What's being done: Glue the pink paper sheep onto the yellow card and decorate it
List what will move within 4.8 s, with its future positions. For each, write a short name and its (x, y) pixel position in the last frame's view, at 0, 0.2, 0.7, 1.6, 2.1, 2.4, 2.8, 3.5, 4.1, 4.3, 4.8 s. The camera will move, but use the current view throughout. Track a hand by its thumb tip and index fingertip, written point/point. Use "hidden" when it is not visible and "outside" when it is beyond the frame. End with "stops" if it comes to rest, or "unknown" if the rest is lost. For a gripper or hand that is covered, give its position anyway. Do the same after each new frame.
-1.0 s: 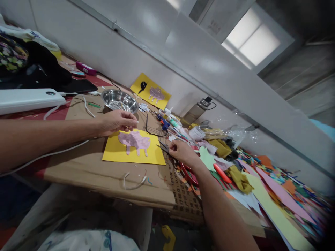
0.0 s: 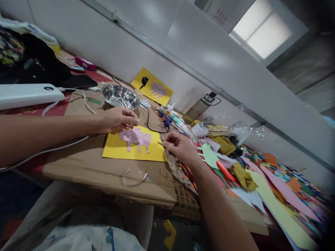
short white string piece: (136, 119) (136, 120) (136, 120) (137, 121) (137, 119) (137, 119) (147, 122) (146, 124) (134, 118) (134, 118) (150, 109)
left hand: (141, 123)/(136, 123) (141, 123)/(136, 123) (140, 123)/(136, 123) (141, 124)/(136, 125) (139, 123)/(136, 123) (138, 122)/(136, 122) (138, 129)/(146, 123) (137, 132)/(146, 127) (135, 119)/(135, 121) (134, 121)/(134, 122) (152, 111)/(150, 115)
right hand: (164, 144)/(164, 143) (149, 149)/(149, 150) (141, 150)/(139, 152) (142, 150)/(139, 154) (184, 145)/(181, 147) (196, 159)/(193, 157) (150, 125)/(150, 122) (148, 126)/(143, 126) (138, 136)/(132, 134) (129, 146)/(124, 146) (131, 149)/(126, 153)

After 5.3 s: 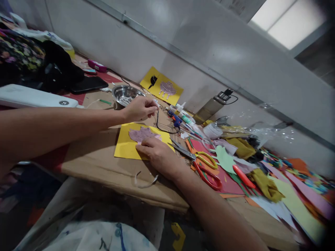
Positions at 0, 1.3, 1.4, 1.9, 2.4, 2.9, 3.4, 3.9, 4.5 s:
steel bowl: (127, 95) (127, 95) (127, 95) (127, 95) (127, 95) (127, 95) (131, 101) (135, 103) (135, 100)
long white electronic device: (37, 98) outside outside (1, 100) outside outside stops
short white string piece: (158, 106) (153, 115) (153, 115) (153, 118) (153, 111) (157, 109) hidden hidden (123, 82)
left hand: (157, 109)/(157, 112) (156, 117)/(156, 119) (155, 116)/(156, 119) (155, 120)/(155, 123) (153, 115)/(154, 118) (156, 117)/(147, 125) (123, 83)/(120, 77) (126, 92)/(125, 91) (129, 93)/(125, 95)
right hand: (140, 150)/(136, 153) (138, 148)/(137, 155) (139, 148)/(137, 155) (138, 148)/(137, 154) (148, 139)/(146, 140) (155, 133)/(151, 135) (162, 127)/(158, 128) (161, 127)/(157, 128) (146, 108)/(142, 110)

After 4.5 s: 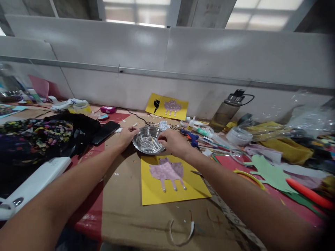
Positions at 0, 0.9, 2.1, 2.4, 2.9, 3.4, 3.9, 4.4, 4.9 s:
short white string piece: (135, 125) (134, 125) (127, 128) stops
white string strand: hidden (148, 131) (154, 127) (154, 127) (154, 127) (153, 126) (152, 126) (152, 128) (152, 129)
left hand: (141, 130)/(139, 132) (141, 129)/(138, 132) (157, 129)/(155, 130) (157, 129)/(153, 132) (156, 128)/(152, 131) (156, 128)/(152, 131) (153, 127)/(149, 127) (152, 129)/(149, 126) (150, 129)/(148, 125)
right hand: (160, 140)/(158, 144) (154, 132)/(151, 132) (153, 127)/(157, 126) (152, 127)/(158, 127) (152, 125)/(157, 126) (151, 125)/(156, 126) (154, 129)/(157, 128) (156, 132)/(155, 130) (157, 134)/(155, 135)

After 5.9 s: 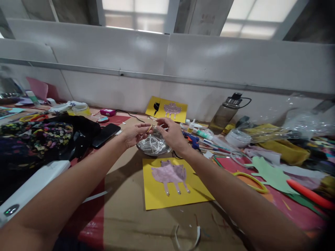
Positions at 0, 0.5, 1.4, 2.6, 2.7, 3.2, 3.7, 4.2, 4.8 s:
white string strand: (152, 126) (156, 128) (161, 131) (170, 139) (172, 137) (176, 142) (176, 144) stops
left hand: (149, 129)/(150, 125) (158, 132)/(155, 127) (159, 133)/(156, 129) (169, 142)/(171, 135) (165, 136)/(169, 136) (172, 144)/(168, 146) (173, 145)/(169, 148) (174, 145)/(173, 147) (176, 146)/(177, 147)
right hand: (156, 127)/(154, 122) (157, 131)/(157, 132) (163, 134)/(165, 134) (178, 145)/(176, 144) (180, 143)/(178, 143) (184, 143)/(181, 143) (183, 143)/(180, 145) (181, 147)/(181, 147) (180, 149)/(180, 148)

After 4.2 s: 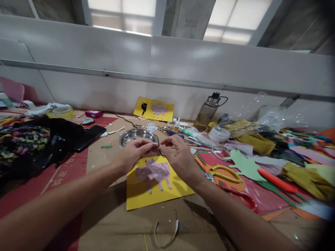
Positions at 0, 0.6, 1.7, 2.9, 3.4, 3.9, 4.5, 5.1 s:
left hand: (154, 144)/(154, 146) (155, 145)/(158, 146) (158, 147)/(162, 149) (159, 149)/(162, 152) (157, 149)/(161, 153) (158, 149)/(162, 152) (158, 151)/(163, 155) (159, 150)/(161, 155)
right hand: (161, 146)/(162, 146) (161, 148)/(161, 147) (160, 150)/(159, 150) (161, 152)/(160, 156) (158, 151)/(156, 153) (162, 152)/(161, 155) (160, 152)/(158, 154) (157, 151)/(155, 151)

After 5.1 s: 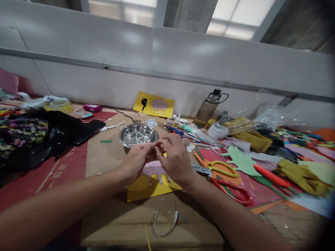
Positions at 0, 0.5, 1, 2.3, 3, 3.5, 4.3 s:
white string strand: (156, 144) (157, 145) (160, 142) (174, 135) (172, 139) (170, 140) (167, 144)
left hand: (160, 144)/(162, 149) (160, 146)/(164, 150) (156, 143)/(159, 148) (122, 130)/(124, 133) (108, 123)/(107, 118) unknown
right hand: (158, 146)/(156, 146) (162, 147)/(158, 150) (166, 138)/(167, 140) (179, 129)/(182, 131) (174, 132)/(178, 135) (172, 134)/(176, 137) (166, 137)/(169, 141)

